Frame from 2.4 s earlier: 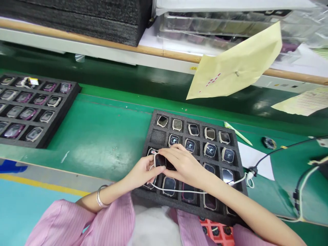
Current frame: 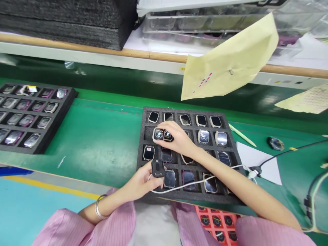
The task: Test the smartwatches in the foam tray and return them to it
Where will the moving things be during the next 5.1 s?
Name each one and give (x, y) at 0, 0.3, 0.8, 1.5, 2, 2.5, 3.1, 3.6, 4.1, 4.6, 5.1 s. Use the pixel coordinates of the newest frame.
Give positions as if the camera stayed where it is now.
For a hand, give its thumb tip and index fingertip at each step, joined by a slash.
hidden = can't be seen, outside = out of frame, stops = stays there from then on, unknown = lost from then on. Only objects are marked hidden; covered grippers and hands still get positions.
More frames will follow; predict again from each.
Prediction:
black charging dock with white cable: (158, 168) (155, 175) (149, 164) hidden hidden hidden (153, 167) (159, 177) (158, 178) (158, 178) (163, 162)
silver smartwatch with sticker: (149, 153) (149, 153) (153, 149) (153, 168) (154, 171) (154, 172) (147, 151) (147, 151) (148, 151) (146, 154) (146, 154)
left hand: (165, 179)/(164, 172) (160, 185)/(161, 180) (157, 175)/(156, 167) (160, 172)/(157, 173) (160, 174)/(157, 178) (159, 175)/(159, 175) (157, 169)/(157, 172) (163, 190)/(161, 186) (161, 188)/(160, 185) (162, 187)/(161, 184) (172, 175)/(169, 168)
right hand: (156, 142)/(156, 131) (151, 149)/(152, 142) (155, 155)/(154, 145) (155, 175)/(150, 163) (156, 183)/(151, 163) (156, 183)/(151, 164) (154, 171)/(152, 167) (150, 156)/(150, 149) (154, 154)/(146, 149) (164, 155)/(158, 149) (170, 158)/(166, 147)

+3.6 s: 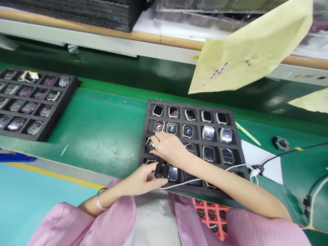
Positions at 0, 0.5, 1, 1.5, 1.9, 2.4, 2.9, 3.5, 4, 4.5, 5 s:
black charging dock with white cable: (162, 170) (161, 170) (162, 170) (167, 156) (165, 159) hidden hidden (160, 162) (178, 169) (177, 165) hidden
purple smartwatch: hidden hidden (168, 148) (170, 147) (169, 158) (166, 164) (156, 167) (170, 148) (171, 151) stops
silver smartwatch: (190, 149) (190, 149) (190, 149) (190, 149) (190, 149) (190, 149) (190, 149) (190, 149) (189, 154) (194, 163) (179, 170)
left hand: (166, 182)/(164, 179) (164, 180)/(163, 178) (165, 180)/(164, 177) (176, 168)/(173, 162) (178, 176)/(173, 162) (172, 167)/(169, 169) (161, 172)/(158, 173) (169, 181)/(167, 170) (186, 183)/(183, 175) (187, 186)/(182, 171) (185, 175)/(178, 174)
right hand: (153, 149)/(154, 142) (158, 147)/(150, 142) (168, 149)/(162, 143) (174, 152)/(170, 141) (174, 165)/(167, 151) (168, 174)/(163, 157) (155, 178)/(157, 158) (167, 157)/(165, 143) (194, 158)/(184, 147) (189, 168)/(183, 152) (177, 176)/(172, 162)

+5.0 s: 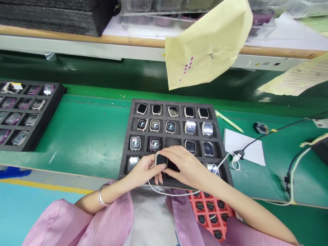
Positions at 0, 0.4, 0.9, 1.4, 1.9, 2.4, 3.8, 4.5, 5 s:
black charging dock with white cable: hidden hidden hidden hidden (157, 159) (172, 166) hidden hidden (172, 164)
silver smartwatch: (161, 161) (161, 164) (162, 165) (162, 166) (175, 150) (171, 146) stops
silver smartwatch: (190, 146) (190, 146) (190, 146) (190, 146) (190, 146) (191, 149) (168, 163) (171, 166) (192, 151)
left hand: (169, 165)/(165, 166) (169, 166)/(163, 170) (167, 168)/(163, 170) (167, 169)/(164, 170) (168, 171)/(165, 164) (179, 178)/(177, 172) (176, 167)/(169, 170) (179, 171)/(173, 173) (181, 179)/(178, 171)
right hand: (164, 167)/(158, 155) (162, 172)/(158, 158) (162, 173)/(159, 157) (162, 173)/(159, 159) (171, 160)/(170, 145) (189, 154)/(190, 145) (169, 173)/(165, 157) (172, 178)/(169, 160) (203, 156)/(200, 146)

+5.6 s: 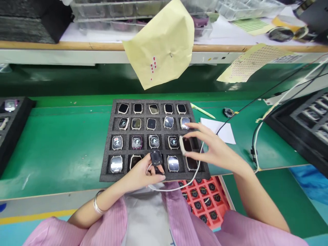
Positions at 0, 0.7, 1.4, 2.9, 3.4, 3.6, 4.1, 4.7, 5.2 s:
black charging dock with white cable: (156, 158) hidden hidden (160, 161) (168, 165) (169, 164) hidden hidden hidden
silver smartwatch: (186, 145) (153, 160) (154, 160) (184, 144) (189, 141) stops
silver smartwatch: (192, 163) (192, 163) (192, 163) (192, 163) (194, 164) (193, 164) (169, 167) stops
left hand: (165, 177)/(162, 163) (160, 162)/(157, 164) (162, 162)/(158, 165) (171, 172)/(169, 164) (174, 174)/(174, 171) (176, 179)/(177, 168) (175, 182)/(174, 172) (174, 171)/(172, 172) (171, 171)/(170, 174)
right hand: (182, 153)/(181, 141) (153, 165)/(149, 153) (155, 170)/(152, 154) (182, 152)/(182, 140) (194, 169)/(189, 159) (193, 168)/(191, 158) (169, 173)/(165, 163) (166, 173)/(163, 160) (165, 177)/(164, 160)

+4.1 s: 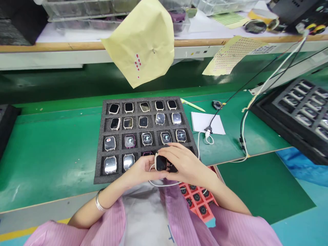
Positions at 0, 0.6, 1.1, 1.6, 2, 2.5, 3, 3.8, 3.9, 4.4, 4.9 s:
black charging dock with white cable: hidden hidden hidden hidden hidden hidden hidden hidden (158, 161) (145, 159) (144, 159)
silver smartwatch: (161, 162) (158, 161) (159, 162) (160, 162) (161, 164) (157, 162) (158, 163) (161, 163) (171, 162) (178, 157) (184, 152)
silver smartwatch: hidden hidden hidden hidden hidden hidden hidden hidden hidden (166, 158) (148, 161)
left hand: (167, 175)/(167, 166) (166, 165)/(165, 166) (164, 165)/(163, 169) (166, 167)/(163, 171) (168, 172)/(164, 171) (163, 163)/(162, 168) (164, 164)/(162, 168) (166, 169)/(164, 166) (167, 172)/(165, 164) (152, 169)/(154, 159) (152, 179)/(153, 160)
right hand: (162, 167)/(158, 158) (159, 167)/(155, 155) (158, 171)/(156, 156) (161, 168)/(156, 156) (163, 169)/(157, 158) (157, 168)/(154, 155) (158, 170)/(155, 155) (162, 171)/(159, 155) (171, 168)/(170, 152) (171, 163)/(167, 156) (152, 166)/(149, 155)

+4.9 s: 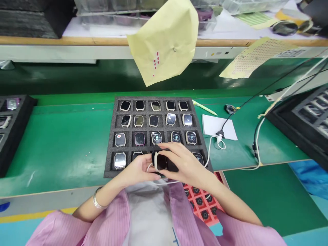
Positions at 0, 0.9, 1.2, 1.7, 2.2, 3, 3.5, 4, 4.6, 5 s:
black charging dock with white cable: (155, 159) hidden hidden hidden (157, 158) (147, 156) hidden hidden hidden hidden
silver smartwatch: (161, 161) (156, 157) (157, 158) (161, 158) (179, 158) (178, 155) stops
purple smartwatch: (165, 155) (165, 155) (165, 155) (165, 155) (165, 155) (158, 156) (143, 160) (142, 160) (144, 161) (145, 163)
left hand: (164, 179)/(164, 160) (162, 161)/(163, 158) (163, 160)/(164, 156) (165, 160)/(165, 158) (167, 170)/(162, 162) (154, 167)/(155, 157) (156, 170)/(155, 158) (153, 162)/(151, 162) (153, 163)/(152, 164) (153, 165)/(152, 164)
right hand: (163, 167)/(160, 156) (157, 165)/(153, 151) (158, 167)/(155, 152) (161, 169)/(158, 151) (175, 166)/(174, 150) (160, 163)/(159, 154) (150, 164)/(145, 153) (148, 164)/(143, 153) (148, 167)/(144, 155) (148, 168)/(145, 155)

